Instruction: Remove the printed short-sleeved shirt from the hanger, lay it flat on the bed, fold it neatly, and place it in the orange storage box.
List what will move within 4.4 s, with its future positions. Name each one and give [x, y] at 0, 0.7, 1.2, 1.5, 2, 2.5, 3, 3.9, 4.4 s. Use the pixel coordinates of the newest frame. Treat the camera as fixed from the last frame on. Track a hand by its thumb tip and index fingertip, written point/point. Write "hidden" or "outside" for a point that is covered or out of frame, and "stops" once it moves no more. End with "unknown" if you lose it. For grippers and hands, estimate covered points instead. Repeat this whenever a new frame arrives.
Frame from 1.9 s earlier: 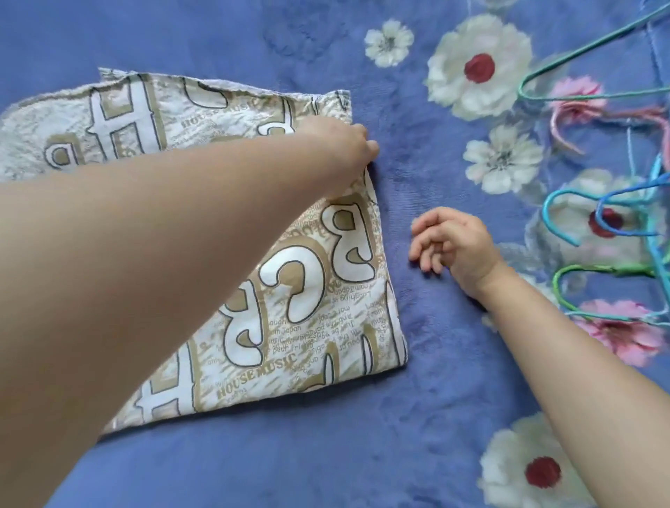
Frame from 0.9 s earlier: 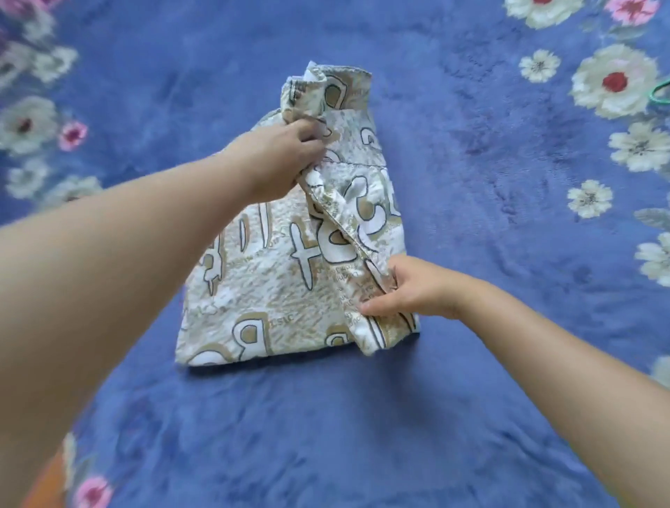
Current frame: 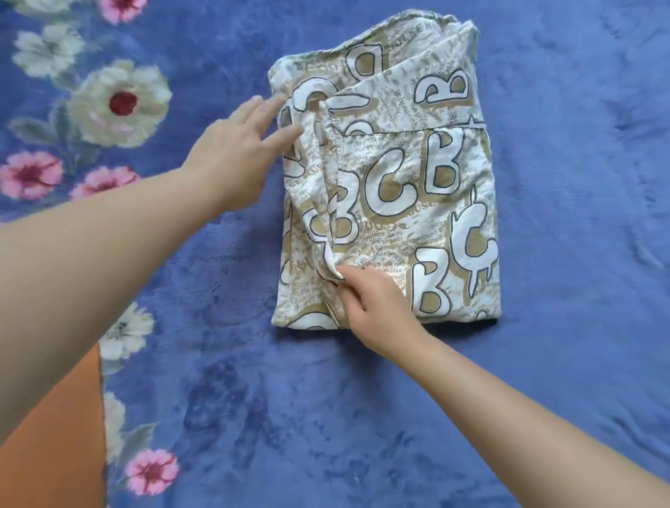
printed beige and white shirt: [385, 183] [376, 184] [379, 183] [381, 189] [381, 191] [394, 282] [392, 286] [413, 236] [404, 187]
left hand: [252, 157]/[294, 113] [283, 257]/[340, 254] [272, 273]/[330, 257] [295, 309]/[304, 306] [309, 279]/[345, 279] [313, 389]/[357, 402] [307, 322]/[395, 330] [326, 280]/[345, 270] [332, 167]/[327, 166]
right hand: [343, 280]/[336, 291] [421, 362]/[390, 330] [466, 313]/[445, 282] [470, 301]/[444, 270] [465, 281]/[439, 262] [495, 391]/[458, 363] [546, 375]/[456, 359] [491, 268]/[476, 256] [503, 146]/[518, 171]

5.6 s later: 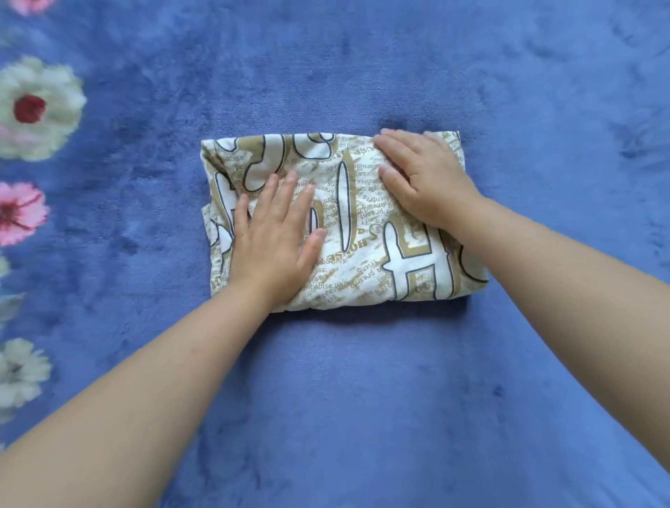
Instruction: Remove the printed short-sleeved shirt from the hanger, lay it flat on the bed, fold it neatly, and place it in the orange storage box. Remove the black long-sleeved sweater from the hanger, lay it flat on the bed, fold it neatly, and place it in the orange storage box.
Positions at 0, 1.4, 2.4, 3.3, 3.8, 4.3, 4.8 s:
printed beige and white shirt: [343, 222] [284, 374] outside outside outside outside hidden
left hand: [322, 231]/[305, 181] [180, 400]/[188, 390] outside outside outside outside unknown
right hand: [382, 165]/[373, 133] [408, 361]/[370, 343] outside outside outside outside unknown

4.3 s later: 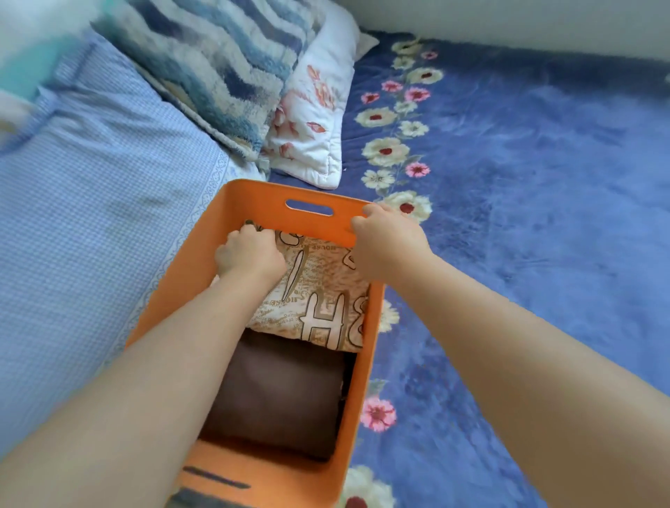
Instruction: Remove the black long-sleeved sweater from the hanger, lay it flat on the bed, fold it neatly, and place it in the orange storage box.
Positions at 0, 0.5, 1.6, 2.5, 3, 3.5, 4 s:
left hand: [269, 242]/[265, 237] outside unknown
right hand: [366, 234]/[357, 226] outside unknown

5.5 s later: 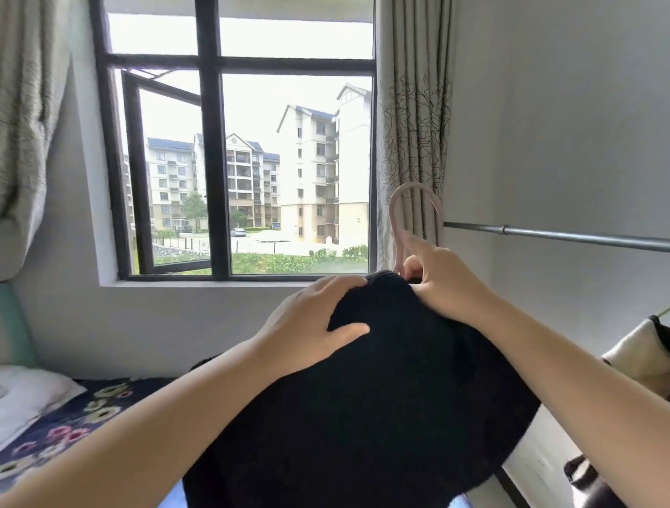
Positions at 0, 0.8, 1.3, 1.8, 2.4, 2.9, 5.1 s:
black turtleneck sweater: [356, 408] [380, 429] [407, 433] [421, 439] [428, 463] [412, 446] [304, 459]
pale pink hanger: [400, 264] [443, 288] [462, 276] [485, 293] [483, 318] [524, 299] [445, 316]
left hand: [367, 313]/[369, 273] [394, 279]/[378, 307] [431, 341]/[449, 282] [461, 307]/[428, 339] [400, 376]/[411, 368] [419, 346]/[424, 319] [276, 291]/[270, 292]
right hand: [386, 282]/[379, 231] [415, 294]/[430, 285] [447, 277]/[440, 275] [460, 297]/[463, 294] [455, 319]/[461, 315] [424, 330]/[461, 336] [506, 281]/[498, 283]

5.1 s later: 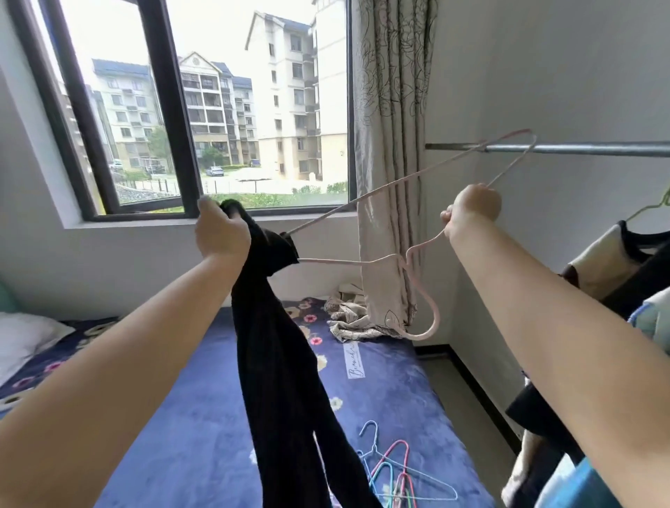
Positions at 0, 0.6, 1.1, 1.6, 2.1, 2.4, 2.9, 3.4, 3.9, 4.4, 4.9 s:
black turtleneck sweater: [281, 372] [265, 393] [262, 436] [181, 402] [194, 372] [291, 372] [371, 330] [367, 349] [343, 330] [330, 344] [332, 378]
pale pink hanger: [408, 225] [428, 361] outside stops
left hand: [229, 210]/[222, 211] [262, 270]/[259, 278] [243, 349]/[232, 357] [177, 279]/[163, 285] [138, 116]/[130, 109] [212, 202]/[219, 236] [353, 295]/[355, 279] [333, 244]/[345, 246] [257, 195]/[282, 166] [253, 208]/[281, 189] [170, 226]/[180, 219]
right hand: [475, 189]/[467, 190] [444, 314]/[431, 321] [401, 441]/[409, 454] [248, 384]/[242, 361] [211, 285]/[207, 276] [285, 199]/[277, 197] [358, 170]/[348, 162] [403, 218]/[395, 236] [453, 180]/[419, 161] [452, 242]/[425, 242] [439, 184]/[403, 181]

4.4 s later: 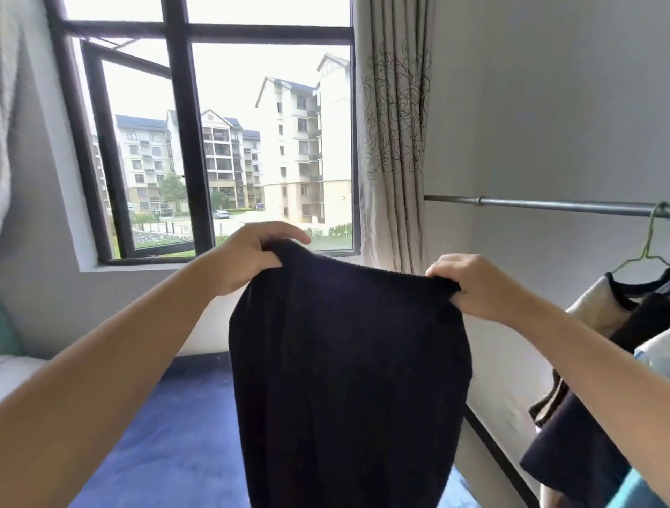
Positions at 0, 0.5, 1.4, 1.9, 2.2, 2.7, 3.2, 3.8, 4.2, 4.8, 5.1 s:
black turtleneck sweater: [351, 388] [355, 419] hidden hidden hidden hidden outside outside outside outside outside
left hand: [283, 264]/[312, 252] [211, 281]/[223, 275] outside unknown
right hand: [455, 293]/[431, 293] [441, 248]/[411, 247] outside unknown

